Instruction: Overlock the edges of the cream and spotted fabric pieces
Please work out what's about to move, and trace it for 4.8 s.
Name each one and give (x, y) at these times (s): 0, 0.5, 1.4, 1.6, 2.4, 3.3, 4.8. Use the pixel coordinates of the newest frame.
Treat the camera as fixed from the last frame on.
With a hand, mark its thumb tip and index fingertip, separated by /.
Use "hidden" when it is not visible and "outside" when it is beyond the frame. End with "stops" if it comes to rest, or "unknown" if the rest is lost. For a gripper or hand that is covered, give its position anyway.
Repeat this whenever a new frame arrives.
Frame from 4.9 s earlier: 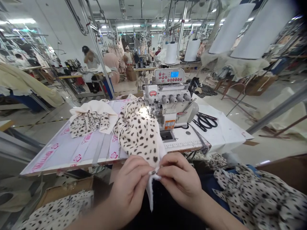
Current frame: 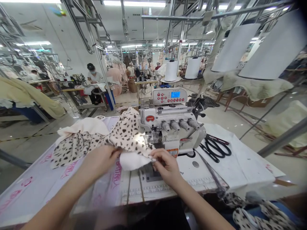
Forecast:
spotted and cream fabric hood with ears: (127, 135) (121, 138) (117, 132) (112, 130) (101, 203) (62, 215) outside
left hand: (124, 151)/(119, 157) (143, 157)/(148, 158) (139, 137)/(143, 140) (138, 127)/(142, 129) outside (37, 227)/(42, 212) outside/(29, 224)
right hand: (156, 160)/(154, 162) (154, 159)/(151, 156) (164, 167)/(159, 161) (165, 171)/(162, 168) (133, 187)/(133, 176) outside/(66, 225) outside

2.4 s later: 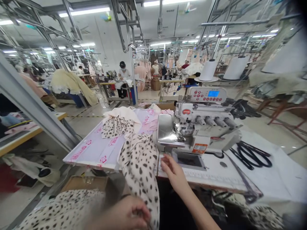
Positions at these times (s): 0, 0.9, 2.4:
spotted and cream fabric hood with ears: (141, 166) (118, 164) (108, 177)
left hand: (144, 227)/(150, 222) (105, 166)/(105, 160) (90, 169)/(96, 165)
right hand: (164, 163)/(163, 156) (127, 182)/(122, 170) (107, 210)/(110, 217)

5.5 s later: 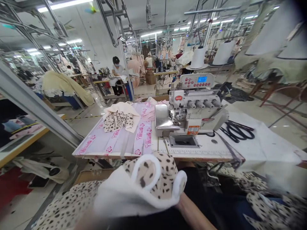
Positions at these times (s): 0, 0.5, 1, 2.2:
spotted and cream fabric hood with ears: (141, 185) (166, 181) (201, 161) (145, 161)
right hand: (167, 175)/(162, 177) (245, 174)/(239, 166) (216, 128)/(206, 126) (169, 150)/(164, 143)

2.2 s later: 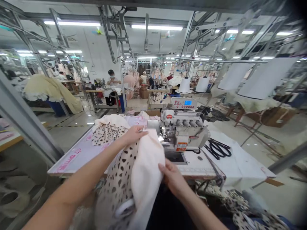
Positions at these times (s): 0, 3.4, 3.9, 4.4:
spotted and cream fabric hood with ears: (134, 179) (140, 220) stops
right hand: (160, 167)/(156, 160) outside outside outside

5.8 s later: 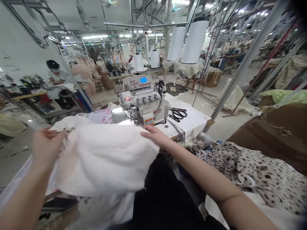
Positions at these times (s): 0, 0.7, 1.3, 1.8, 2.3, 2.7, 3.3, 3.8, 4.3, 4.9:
cream fabric piece: (106, 158) (96, 160) outside (51, 170) (53, 167) (12, 170) (97, 166) (100, 158) (115, 154) (118, 151)
left hand: (72, 132)/(64, 129) (57, 123)/(55, 120) unknown
right hand: (141, 134)/(142, 133) (126, 111)/(123, 109) (144, 111)/(141, 113) (120, 112)/(121, 116) (86, 127)/(84, 121) (67, 176)/(65, 178) (132, 171)/(129, 169) (127, 155)/(126, 157) (133, 162)/(136, 165) (133, 164)/(135, 168)

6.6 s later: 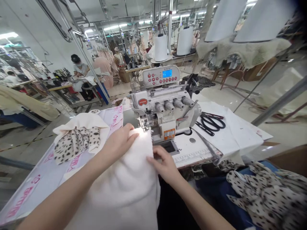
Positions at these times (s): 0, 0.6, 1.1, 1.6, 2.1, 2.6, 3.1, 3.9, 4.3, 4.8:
spotted and cream fabric hood with ears: hidden hidden hidden hidden (135, 206) (130, 204) (128, 209) outside outside outside
cream fabric piece: (127, 182) (129, 180) (129, 175) (124, 172) (106, 157) (114, 142) (111, 144) (97, 181) (113, 186) (113, 197)
left hand: (136, 132)/(133, 132) (134, 132)/(130, 136) (133, 121)/(131, 123) (129, 112)/(128, 110) (83, 158)/(83, 151) (107, 168)/(104, 164) (113, 172)/(104, 167) outside outside outside
right hand: (149, 157)/(149, 158) (154, 194)/(156, 200) (155, 173)/(169, 178) (149, 156)/(157, 159) outside (152, 227)/(150, 203) outside outside outside outside

